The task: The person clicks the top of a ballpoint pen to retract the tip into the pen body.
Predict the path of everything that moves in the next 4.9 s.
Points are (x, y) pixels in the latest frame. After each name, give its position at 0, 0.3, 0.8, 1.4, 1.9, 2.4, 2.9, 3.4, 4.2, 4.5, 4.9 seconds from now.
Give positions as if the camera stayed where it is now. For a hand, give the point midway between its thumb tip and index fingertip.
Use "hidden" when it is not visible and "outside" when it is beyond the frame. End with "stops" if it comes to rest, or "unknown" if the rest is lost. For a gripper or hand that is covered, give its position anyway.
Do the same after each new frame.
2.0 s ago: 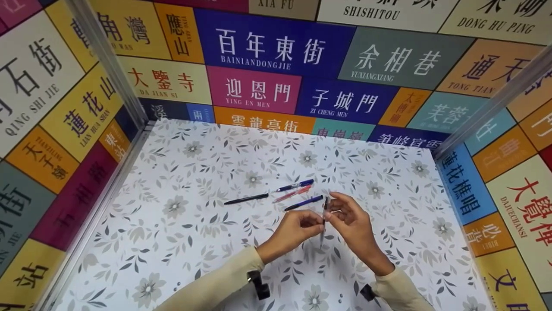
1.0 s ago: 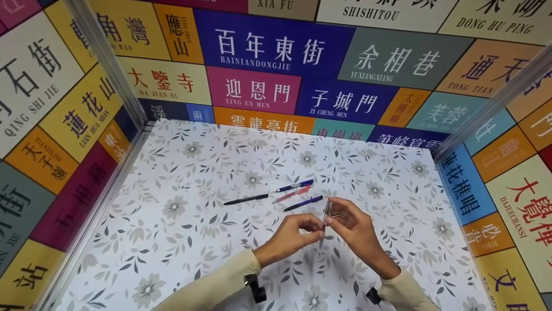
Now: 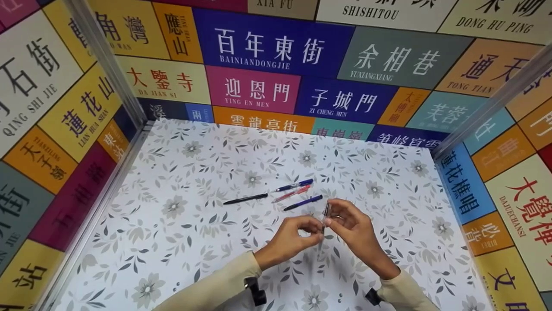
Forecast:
silver-gray ballpoint pen: (324, 223) (325, 223) (324, 223) (321, 224) (310, 222) (302, 220) (293, 220) (284, 219) (268, 219) (263, 218) (258, 217)
left hand: (330, 229) (330, 229) (330, 230) (326, 227) (316, 223) (307, 220) (299, 219) (289, 218) (273, 218) (268, 218) (262, 216)
right hand: (332, 208) (332, 208) (333, 207) (335, 205) (342, 203) (350, 205) (357, 207) (361, 210) (368, 214) stops

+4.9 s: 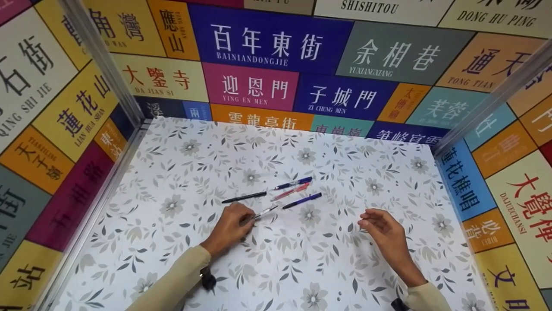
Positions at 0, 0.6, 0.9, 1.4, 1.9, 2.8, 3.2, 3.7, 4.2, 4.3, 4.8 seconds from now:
silver-gray ballpoint pen: (256, 216) (248, 213) (243, 213) stops
left hand: (260, 215) (252, 212) (248, 210) (245, 209) (245, 205) (258, 204) (266, 204) (275, 202) (286, 199) (287, 199) (290, 194)
right hand: (368, 214) (369, 214) (369, 215) (370, 216) (374, 216) (367, 218) (363, 218) (356, 219) stops

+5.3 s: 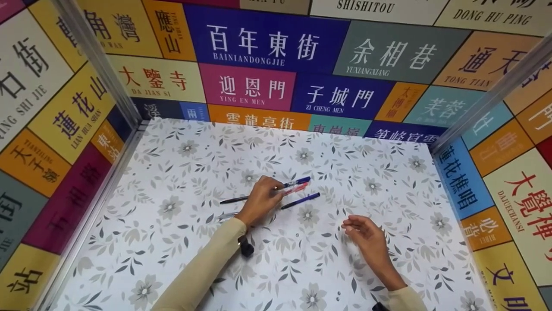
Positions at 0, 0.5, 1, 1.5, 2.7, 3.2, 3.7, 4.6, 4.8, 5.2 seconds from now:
blue retractable pen with clear barrel: (291, 183) (291, 183) (291, 183) (290, 182) (291, 182) (290, 182) (292, 188) (298, 198) (300, 201) (305, 202)
left hand: (289, 186) (292, 181) (292, 178) (293, 179) (292, 182) (292, 182) (294, 186) (300, 198) (302, 200) (307, 203)

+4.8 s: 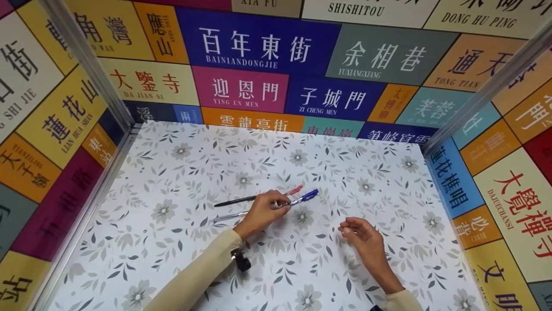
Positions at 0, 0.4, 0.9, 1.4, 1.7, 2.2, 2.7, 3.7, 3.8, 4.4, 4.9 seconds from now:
blue retractable pen with clear barrel: (294, 202) (299, 204) (307, 210) (313, 212) (315, 213) (315, 215) (317, 219) (319, 224) (319, 224) (319, 226) (314, 221)
left hand: (296, 202) (301, 205) (307, 210) (314, 213) (316, 215) (318, 216) (321, 220) (323, 228) (323, 229) (324, 231) (320, 225)
right hand: (350, 221) (347, 218) (338, 213) (332, 209) (333, 206) (334, 202) (331, 200) (329, 204) (329, 205) (328, 206) (323, 201)

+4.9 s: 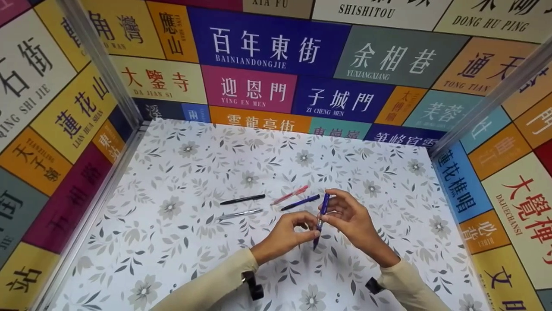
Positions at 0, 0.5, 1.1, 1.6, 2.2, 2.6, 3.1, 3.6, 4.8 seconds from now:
blue retractable pen with clear barrel: (320, 221) (318, 219) (315, 218) (315, 213) (313, 214) (309, 210) (298, 203) (288, 196) (262, 184)
left hand: (326, 225) (323, 222) (322, 220) (320, 219) (319, 219) (314, 216) (303, 208) (292, 202) (267, 186)
right hand: (329, 201) (325, 197) (322, 196) (323, 193) (322, 192) (323, 193) (334, 197) (343, 202) (352, 211)

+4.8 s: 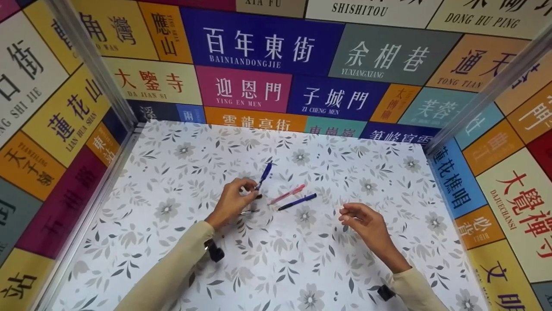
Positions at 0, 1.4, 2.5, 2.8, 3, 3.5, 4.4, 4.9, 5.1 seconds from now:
blue retractable pen with clear barrel: (259, 184) (245, 181) (245, 186) stops
left hand: (263, 186) (249, 181) (246, 184) (248, 178) (252, 179) (265, 181) (282, 187) (286, 190) (287, 191)

